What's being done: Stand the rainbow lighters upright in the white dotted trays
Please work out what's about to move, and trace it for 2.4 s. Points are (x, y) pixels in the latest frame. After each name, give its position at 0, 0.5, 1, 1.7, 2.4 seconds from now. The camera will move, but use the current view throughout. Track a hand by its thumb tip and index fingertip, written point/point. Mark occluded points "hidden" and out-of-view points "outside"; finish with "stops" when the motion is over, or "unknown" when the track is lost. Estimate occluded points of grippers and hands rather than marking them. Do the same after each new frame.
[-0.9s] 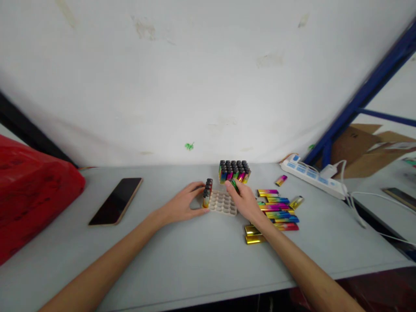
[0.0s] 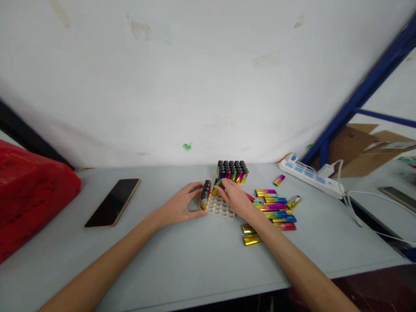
magenta and gold rainbow lighter: (278, 180) (278, 180) (279, 180) (266, 170) (243, 183)
right hand: (211, 185)/(217, 192) (210, 191)/(214, 194) (278, 177)/(281, 177) (259, 168)/(261, 170) (230, 177)/(241, 194)

